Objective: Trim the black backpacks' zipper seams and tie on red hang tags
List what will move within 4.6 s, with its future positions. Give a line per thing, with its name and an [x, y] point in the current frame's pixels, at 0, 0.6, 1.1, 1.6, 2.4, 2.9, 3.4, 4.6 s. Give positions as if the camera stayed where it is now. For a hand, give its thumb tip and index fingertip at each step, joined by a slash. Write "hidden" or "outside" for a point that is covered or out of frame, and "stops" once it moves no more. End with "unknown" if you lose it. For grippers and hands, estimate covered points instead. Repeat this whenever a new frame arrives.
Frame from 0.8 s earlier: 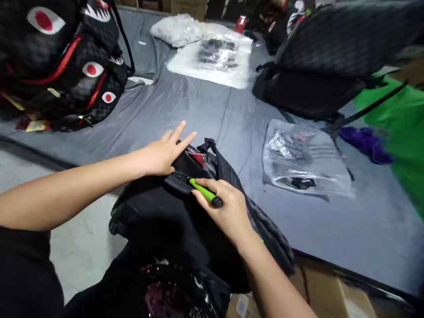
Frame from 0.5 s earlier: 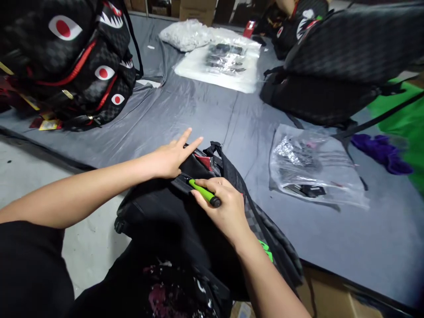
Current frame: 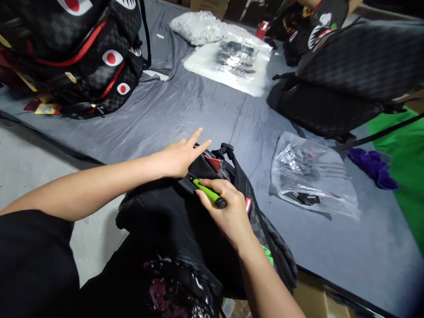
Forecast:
green pen-shaped tool: [209, 193] [207, 193] [209, 196] [208, 194] [205, 192] [201, 188] [200, 190] [193, 188]
black checkered shark backpack: [199, 221] [197, 223] [200, 224] [201, 224] [200, 222] [205, 222] [212, 225] [219, 224]
left hand: [182, 168]/[210, 142] [181, 168]/[209, 137] stops
right hand: [199, 190]/[197, 184] [198, 192]/[196, 184] [200, 194]/[196, 186] [199, 192]/[195, 185] [199, 192]/[197, 185] [195, 187]/[192, 180] [193, 186]/[191, 180] [189, 188]/[185, 176]

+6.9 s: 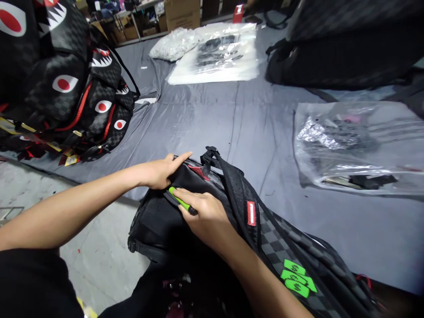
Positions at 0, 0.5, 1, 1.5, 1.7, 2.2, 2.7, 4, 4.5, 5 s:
green pen-shaped tool: [182, 201] [183, 201] [182, 200] [186, 201] [186, 201] [191, 200] [178, 195] [180, 196] [321, 183] outside
black checkered shark backpack: [224, 235] [225, 236] [224, 234] [224, 235] [223, 235] [224, 233] [222, 232] [214, 231] [202, 234] [207, 236]
right hand: [183, 205]/[170, 192] [182, 201]/[170, 190] [183, 204]/[171, 191] [183, 203]/[171, 190] [185, 204]/[174, 191] [190, 205]/[177, 191] [181, 201]/[169, 190] [176, 200]/[170, 193] [359, 216]/[337, 194] [394, 194]/[390, 206]

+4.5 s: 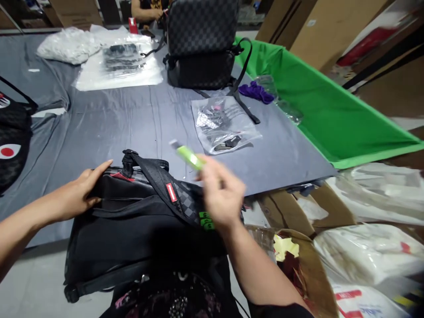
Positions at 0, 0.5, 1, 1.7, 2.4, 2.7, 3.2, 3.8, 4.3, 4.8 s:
green pen-shaped tool: [189, 156] [246, 151] [224, 147] [257, 155] [155, 210] [126, 206] [121, 214] [90, 213] [157, 207] hidden
black checkered shark backpack: [149, 230] [150, 228] [153, 225] [158, 222] [166, 222] [167, 224] [170, 223] [165, 218] [157, 214] [133, 137]
small black and pink card: hidden hidden hidden [222, 160] [127, 206] hidden hidden hidden hidden hidden
left hand: [101, 194]/[109, 162] [100, 193]/[109, 162] [100, 194]/[109, 162] [111, 191]/[109, 163] [88, 232]/[78, 214] [95, 222]/[83, 208] [96, 220]/[85, 207] [94, 224]/[85, 210] [98, 228]/[105, 212] unknown
right hand: [205, 169]/[197, 160] [235, 149]/[236, 156] [227, 149]/[226, 148] [228, 157]/[227, 158] [143, 210]/[135, 204] [136, 205]/[133, 208] [128, 206]/[129, 209] [97, 213]/[97, 214] [169, 213]/[164, 212] unknown

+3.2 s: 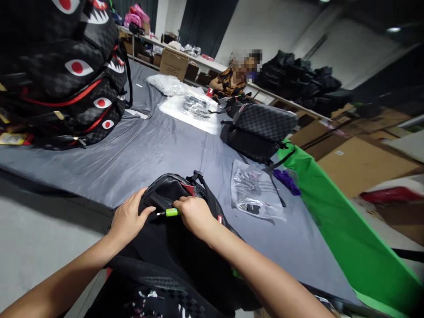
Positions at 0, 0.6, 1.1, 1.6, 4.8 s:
green pen-shaped tool: [171, 212] [156, 197] [209, 224] [350, 243] hidden
black checkered shark backpack: [179, 247] [178, 244] [181, 246] [253, 177] [300, 95]
left hand: [152, 205]/[148, 190] [150, 207]/[146, 192] [159, 212]/[159, 202] unknown
right hand: [182, 210]/[178, 212] [163, 201]/[158, 201] [220, 236]/[212, 232] [341, 261]/[299, 203] unknown

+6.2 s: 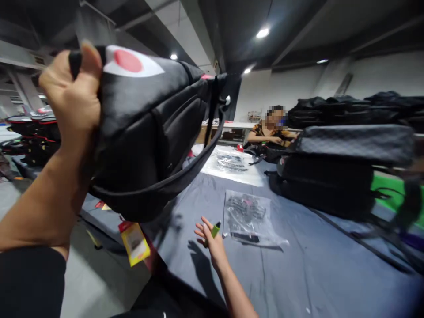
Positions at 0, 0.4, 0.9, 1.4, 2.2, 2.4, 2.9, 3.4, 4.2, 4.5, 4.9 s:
green pen-shaped tool: [214, 231] [235, 246] [272, 273] outside [222, 291] [224, 286] [250, 246] [251, 254] [248, 257] [249, 256] [248, 254]
black checkered shark backpack: [141, 160] [157, 195] [182, 253] [189, 241] [188, 239] [187, 241] [186, 237] [186, 234] [183, 232] stops

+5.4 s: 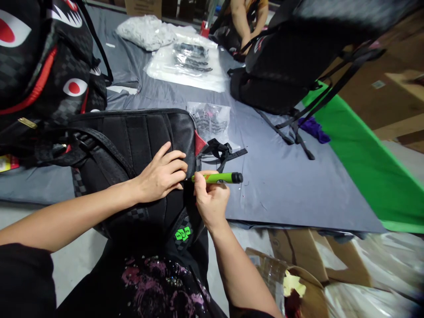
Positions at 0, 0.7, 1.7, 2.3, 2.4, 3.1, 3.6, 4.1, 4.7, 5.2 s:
green pen-shaped tool: [218, 178] [218, 181] [218, 204] [211, 263] [202, 252] [182, 239] [194, 245] [215, 208] [188, 178] [199, 188]
black checkered shark backpack: [136, 173] [138, 174] [134, 195] [139, 267] [145, 264] [155, 230] [157, 226] [151, 224] stops
left hand: [185, 186]/[183, 180] [185, 183]/[183, 179] [176, 177]/[175, 164] [169, 226]/[159, 214] [161, 208]/[165, 200] [172, 177]/[191, 139] [173, 184]/[207, 159] [175, 178]/[203, 152] [169, 182]/[192, 139] [171, 175]/[190, 140]
right hand: [198, 173]/[194, 179] [200, 174]/[196, 179] [203, 193]/[202, 181] [201, 244]/[187, 236] [197, 232]/[188, 225] [170, 221]/[164, 214] [179, 235]/[178, 211] [200, 198]/[204, 181] [180, 173]/[187, 160] [185, 184]/[195, 168]

